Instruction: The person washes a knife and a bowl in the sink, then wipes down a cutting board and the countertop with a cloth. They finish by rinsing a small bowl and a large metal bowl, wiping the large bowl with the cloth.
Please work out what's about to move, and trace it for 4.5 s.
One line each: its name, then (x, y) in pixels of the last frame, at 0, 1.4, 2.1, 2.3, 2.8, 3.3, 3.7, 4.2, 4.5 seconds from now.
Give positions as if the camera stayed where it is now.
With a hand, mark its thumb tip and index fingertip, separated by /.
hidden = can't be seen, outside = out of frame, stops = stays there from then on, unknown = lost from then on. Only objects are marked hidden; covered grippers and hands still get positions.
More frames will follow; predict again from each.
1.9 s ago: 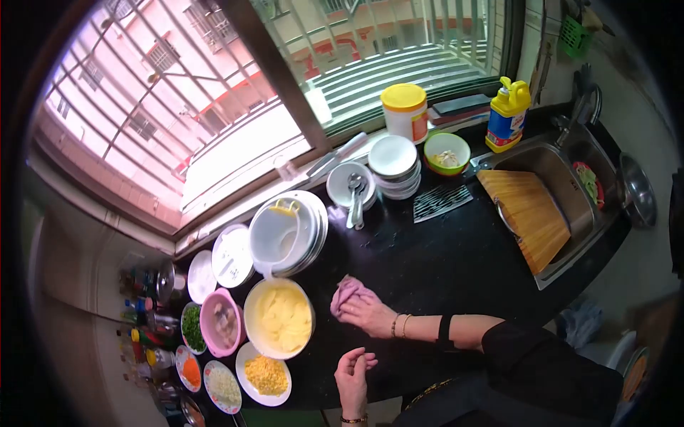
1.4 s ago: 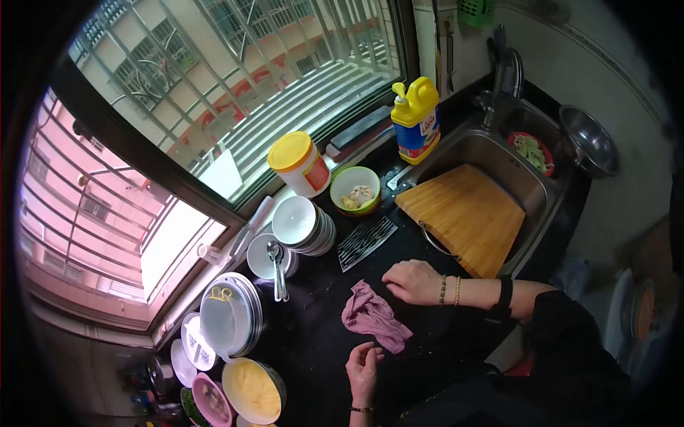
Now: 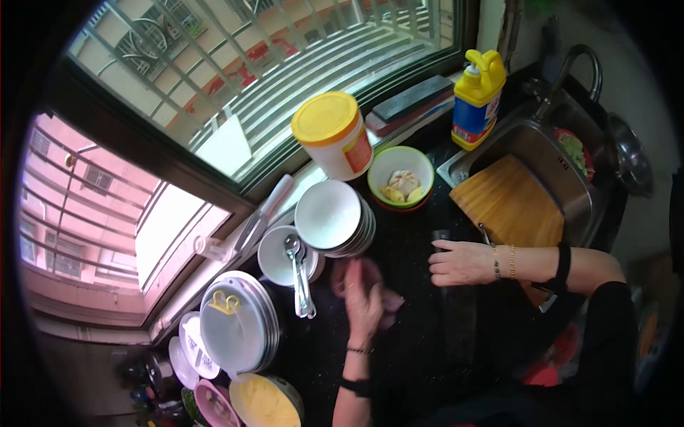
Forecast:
pink cloth: (361, 286) (472, 303) (531, 302) (517, 237) (389, 195) (454, 271) (484, 271) (395, 184) (439, 201)
cleaver with black handle: (456, 304) (376, 376) stops
nested green and red bowls with garlic and ginger: (401, 178) (400, 178) (415, 208) (418, 272) (379, 335) (408, 266) (404, 274) (397, 298) (410, 268)
left hand: (375, 287)/(359, 262) (407, 196)/(389, 201) (420, 243)/(407, 214) (418, 309)/(405, 271) (377, 352)/(372, 338) (412, 306)/(398, 269) (407, 310)/(391, 275) (400, 326)/(387, 305) (414, 305)/(399, 273)
right hand: (451, 279)/(444, 278) (465, 323)/(456, 315) (516, 277)/(514, 279) (497, 210)/(498, 213) (384, 207)/(371, 201) (468, 300)/(453, 300) (464, 250)/(469, 253) (377, 206)/(370, 197) (426, 218)/(427, 203)

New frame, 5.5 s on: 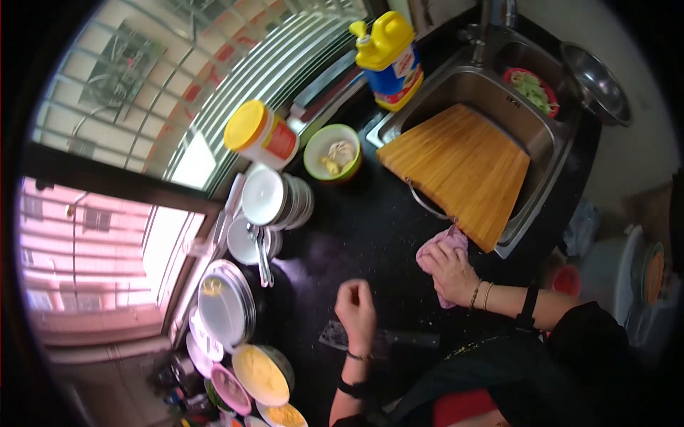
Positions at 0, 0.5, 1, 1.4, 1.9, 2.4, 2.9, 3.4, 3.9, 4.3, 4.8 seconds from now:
pink cloth: (441, 254) (442, 262) (374, 342) (446, 247) (443, 327) (563, 152) (579, 120) (615, 165) (610, 157) (583, 161) (564, 179)
cleaver with black handle: (369, 337) (361, 337) (348, 398) (354, 405) (367, 364) (510, 252) (548, 184) (575, 140) (564, 136) stops
left hand: (364, 281)/(366, 284) (404, 343)/(380, 350) (388, 402)/(382, 403) (398, 410)/(395, 415) (416, 379)/(412, 385) (518, 293)/(507, 302) (556, 221)/(547, 220) (580, 163)/(573, 157) (540, 145)/(532, 135) (435, 202)/(427, 208) (425, 199)/(431, 198)
right hand: (436, 278)/(425, 259) (445, 276)/(433, 273) (390, 364)/(373, 365) (454, 268)/(443, 259) (465, 347)/(444, 348) (574, 173)/(563, 155) (589, 139)/(586, 120) (619, 170)/(616, 156) (611, 147)/(600, 145) (583, 153)/(566, 152) (568, 179)/(555, 167)

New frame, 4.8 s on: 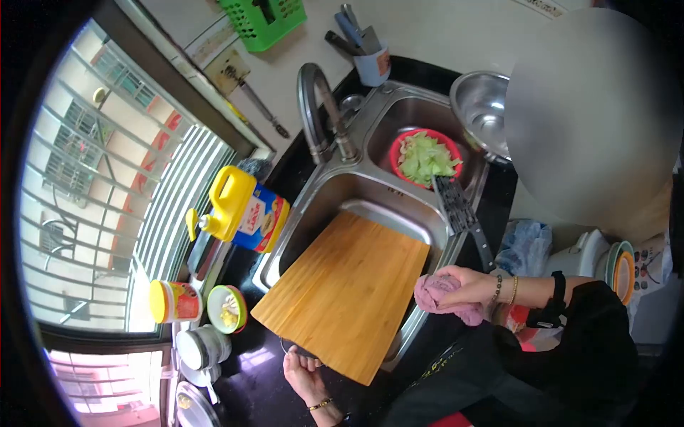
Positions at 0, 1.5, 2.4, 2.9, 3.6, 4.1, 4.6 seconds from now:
pink cloth: (440, 296) (306, 303) (325, 268) (327, 390) (379, 336) (315, 364) (279, 325)
wooden cutting board: (344, 294) (320, 340) (330, 360) (330, 355) (318, 403) (314, 409) (313, 410)
left hand: (289, 352)/(295, 350) (271, 419)/(273, 411) outside outside outside outside outside
right hand: (439, 303)/(435, 277) (313, 313)/(308, 311) (324, 276)/(319, 274) (352, 399)/(338, 403) (390, 340)/(381, 341) (335, 370)/(325, 377) (299, 337)/(285, 339)

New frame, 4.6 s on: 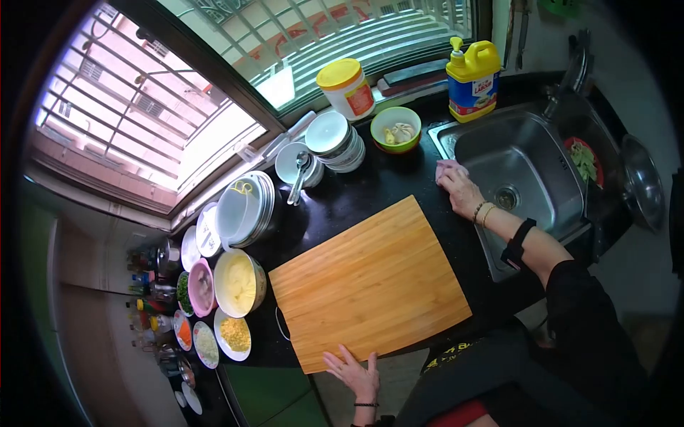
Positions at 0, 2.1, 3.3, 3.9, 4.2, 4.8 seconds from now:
pink cloth: (449, 170) (537, 246) (553, 218) (581, 215) (582, 217) (540, 224)
cleaver with black handle: (594, 207) (594, 207) (599, 208) (547, 203) (544, 207) (521, 206)
wooden cutting board: (369, 286) (650, 160) stops
large stainless steel bowl: (642, 183) (642, 183) (642, 183) (642, 183) (644, 185) (628, 195)
left hand: (375, 355)/(340, 347) (379, 320)/(377, 317) (537, 210)/(535, 207) (565, 200)/(566, 211) (561, 203)/(564, 211) (533, 202)/(538, 207)
right hand: (453, 194)/(443, 185) (532, 252)/(524, 247) (601, 236)/(602, 229) (614, 229)/(610, 226) (654, 220)/(642, 225) (646, 249)/(646, 250)

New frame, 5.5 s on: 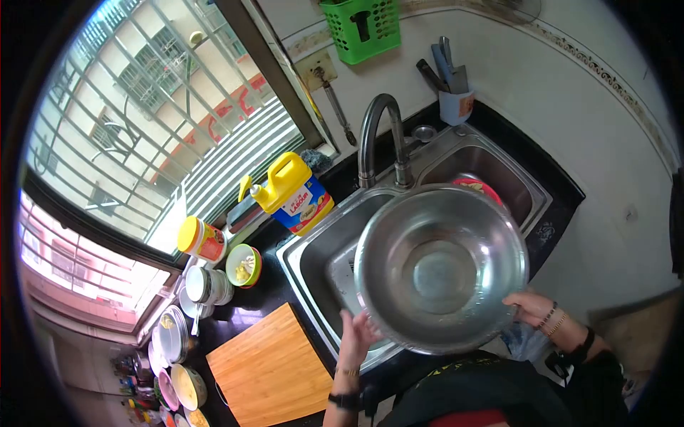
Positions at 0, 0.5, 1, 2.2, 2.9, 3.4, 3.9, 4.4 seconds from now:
pink cloth: hidden hidden (414, 280) hidden (421, 170) (374, 255) (387, 324) (394, 305)
large stainless steel bowl: (441, 269) (350, 298) (302, 344) hidden (362, 275) (361, 275) (359, 275) (361, 269)
left hand: (349, 310)/(376, 308) (343, 368)/(336, 359) (322, 408)/(320, 403) unknown
right hand: (505, 297)/(498, 289) (418, 296)/(414, 289) (439, 247)/(436, 251) unknown

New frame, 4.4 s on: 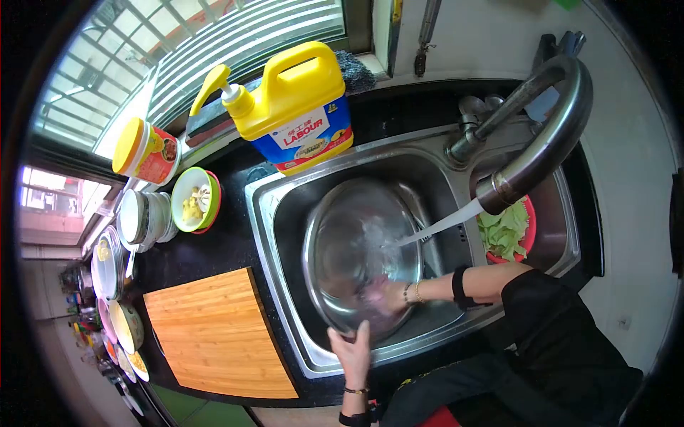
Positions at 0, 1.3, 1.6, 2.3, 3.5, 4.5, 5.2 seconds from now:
pink cloth: (377, 295) (406, 238) (391, 297) (401, 306) (500, 237) (454, 243) (397, 218)
large stainless steel bowl: (362, 258) (370, 270) (369, 265) (378, 257) (412, 263) (388, 288) (392, 290)
left hand: (364, 322)/(346, 324) (332, 309)/(331, 307) (335, 310)/(331, 307) (334, 298)/(328, 305) (418, 251)/(416, 271) (313, 332)/(321, 314) (317, 333)/(327, 310)
right hand: (377, 302)/(373, 295) (405, 240)/(403, 231) (395, 308)/(386, 300) (405, 315)/(397, 308) (496, 263)/(501, 250) (452, 237)/(439, 237) (397, 219)/(393, 217)

